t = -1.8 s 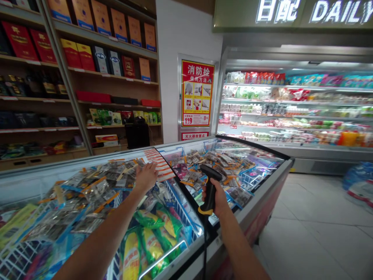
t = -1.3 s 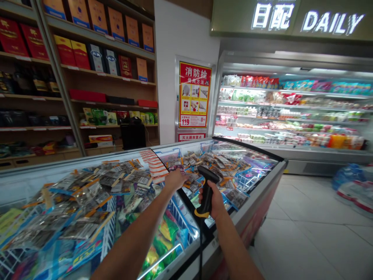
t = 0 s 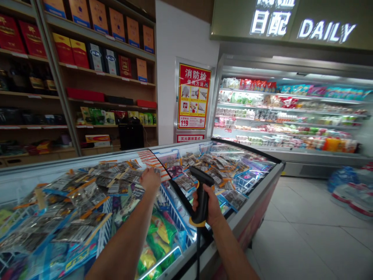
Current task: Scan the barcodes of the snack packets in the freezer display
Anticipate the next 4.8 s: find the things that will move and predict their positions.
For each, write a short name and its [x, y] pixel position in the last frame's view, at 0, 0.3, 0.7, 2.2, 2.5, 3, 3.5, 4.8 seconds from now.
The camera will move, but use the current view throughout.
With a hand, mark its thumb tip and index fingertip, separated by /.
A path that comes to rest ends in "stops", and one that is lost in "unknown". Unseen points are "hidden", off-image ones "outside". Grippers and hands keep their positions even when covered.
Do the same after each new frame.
black and yellow barcode scanner: [202, 194] [206, 192] [205, 194] [190, 191] [191, 190] [205, 183] [205, 185] [199, 191]
blue-edged snack packet: hidden hidden [175, 170] [166, 168] [165, 168] [133, 162] hidden hidden
left hand: [156, 173]/[155, 169] [166, 170]/[163, 166] [182, 181]/[180, 172] [160, 167]/[161, 157] [158, 167]/[160, 157] [132, 165]/[133, 157] [179, 167]/[178, 163] [172, 167]/[173, 165]
right hand: [203, 184]/[196, 187] [208, 183]/[201, 185] [206, 183]/[200, 185] [188, 181]/[185, 189] [190, 180]/[187, 188] [205, 177]/[201, 179] [206, 177]/[202, 181] [199, 181]/[195, 188]

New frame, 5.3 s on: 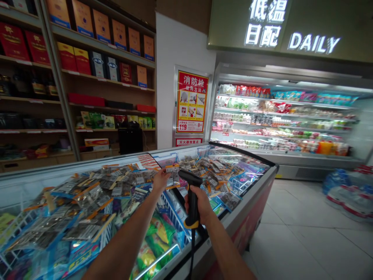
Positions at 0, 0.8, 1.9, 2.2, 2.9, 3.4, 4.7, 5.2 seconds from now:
black and yellow barcode scanner: [192, 195] [209, 191] [224, 196] [216, 196] [195, 199] [190, 196] [206, 189] [219, 196]
orange-edged snack packet: [171, 176] [135, 172] hidden hidden hidden hidden hidden hidden
blue-edged snack packet: hidden hidden hidden [178, 174] [171, 168] [166, 166] [141, 172] hidden
left hand: [170, 173]/[171, 170] [140, 175]/[138, 169] [196, 174]/[195, 175] [184, 174]/[184, 174] [166, 174]/[166, 173] [165, 173]/[162, 173] [144, 171]/[146, 168] [196, 187]/[198, 181]
right hand: [191, 185]/[189, 194] [208, 182]/[205, 186] [224, 186]/[221, 193] [213, 186]/[210, 193] [192, 189]/[190, 194] [191, 183]/[188, 191] [206, 180]/[204, 185] [218, 185]/[216, 191]

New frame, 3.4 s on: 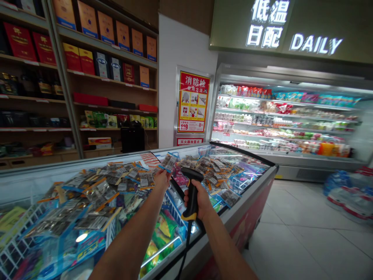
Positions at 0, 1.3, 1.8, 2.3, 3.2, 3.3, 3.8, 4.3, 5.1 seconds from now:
black and yellow barcode scanner: [192, 191] [207, 186] [219, 192] [212, 193] [197, 192] [196, 192] [192, 190] [191, 187] [208, 187]
blue-edged snack packet: [168, 163] [144, 169] hidden hidden hidden hidden hidden hidden hidden
clear dark snack packet: hidden hidden hidden [190, 183] [173, 174] [173, 174] [172, 174] [164, 173] [150, 173]
left hand: [167, 170]/[164, 170] [147, 168]/[149, 165] [197, 184]/[199, 179] [191, 186]/[188, 179] [171, 175]/[171, 167] stops
right hand: [192, 179]/[189, 187] [207, 177]/[204, 182] [218, 182]/[216, 187] [211, 182]/[208, 187] [195, 180]/[191, 187] [195, 180]/[191, 187] [190, 178]/[189, 186] [190, 176]/[188, 184] [207, 178]/[204, 183]

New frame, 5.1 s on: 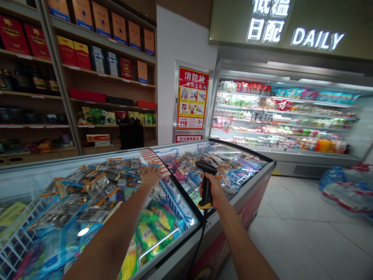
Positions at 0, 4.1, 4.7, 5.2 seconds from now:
black and yellow barcode scanner: [206, 182] [224, 187] [205, 190] [201, 188]
right hand: [205, 173]/[203, 178] [222, 179]/[220, 185] [203, 178]/[200, 184] [199, 178]/[196, 183]

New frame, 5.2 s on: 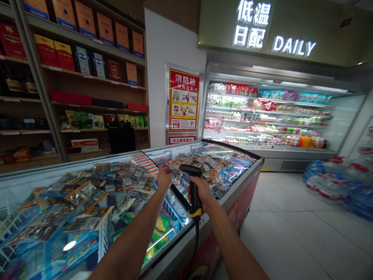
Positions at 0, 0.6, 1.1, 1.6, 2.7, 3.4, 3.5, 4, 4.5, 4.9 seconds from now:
black and yellow barcode scanner: [193, 187] [187, 186] [189, 186] [214, 186] [214, 189] [196, 189] [195, 188] [189, 188] [194, 187] [203, 185]
orange-edged snack packet: [174, 173] [150, 176] [116, 177] hidden hidden hidden hidden hidden hidden hidden
orange-edged snack packet: hidden hidden hidden hidden [191, 179] [175, 175] [174, 175] [148, 179] [142, 181] hidden
left hand: [171, 173]/[167, 166] [146, 177]/[145, 169] [122, 183]/[123, 174] [181, 180]/[182, 173] [196, 183]/[190, 177] [175, 175]/[176, 171] [173, 175]/[174, 172] [147, 178]/[143, 172] [156, 184]/[156, 181] [151, 176]/[150, 173]
right hand: [191, 177]/[188, 183] [185, 176]/[183, 183] [186, 176]/[185, 182] [211, 177]/[210, 183] [212, 180]/[211, 185] [194, 178]/[191, 183] [193, 178]/[191, 183] [186, 177]/[184, 183] [192, 177]/[190, 182] [201, 175]/[199, 180]

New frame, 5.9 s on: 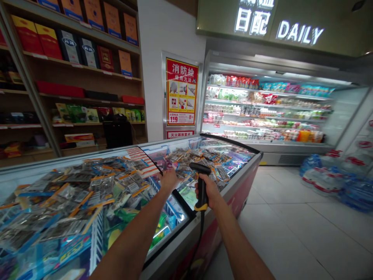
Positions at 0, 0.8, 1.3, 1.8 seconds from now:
black and yellow barcode scanner: [202, 184] [195, 187] [188, 183] [182, 183]
left hand: [183, 179]/[175, 171] [173, 173]/[165, 156] [166, 171]/[160, 155] unknown
right hand: [200, 174]/[197, 180] [192, 176]/[190, 180] [186, 172]/[184, 179] [180, 173]/[179, 179]

